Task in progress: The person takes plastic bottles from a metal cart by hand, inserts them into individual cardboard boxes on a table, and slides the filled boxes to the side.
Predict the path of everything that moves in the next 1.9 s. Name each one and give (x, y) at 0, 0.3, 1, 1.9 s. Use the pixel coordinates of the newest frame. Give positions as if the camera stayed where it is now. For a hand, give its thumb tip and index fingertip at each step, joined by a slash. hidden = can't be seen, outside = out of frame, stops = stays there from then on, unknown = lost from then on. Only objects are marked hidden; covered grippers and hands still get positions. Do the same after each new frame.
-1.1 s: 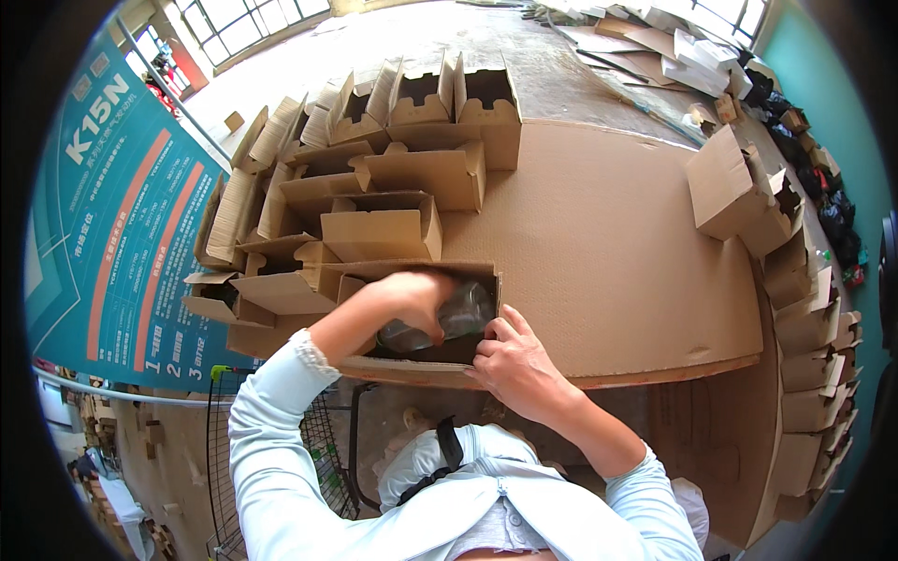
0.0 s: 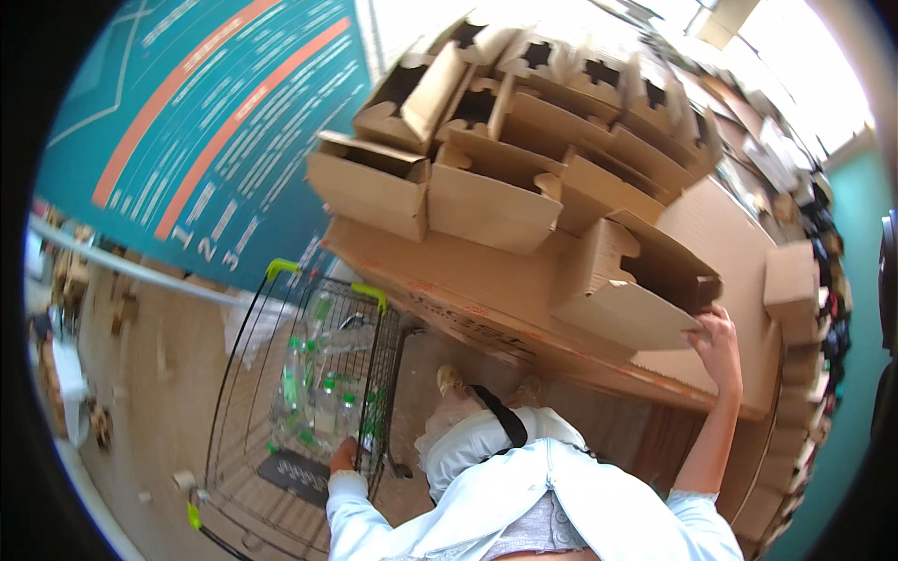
open brown cardboard box: (638, 285) (636, 289) (640, 286) (657, 279)
left hand: (360, 447)/(351, 443) (366, 441)/(360, 433) (273, 414)/(265, 425) (656, 266)/(663, 258)
right hand: (688, 339)/(692, 324) (679, 337)/(690, 323) (670, 333)/(678, 325) (672, 341)/(680, 337)

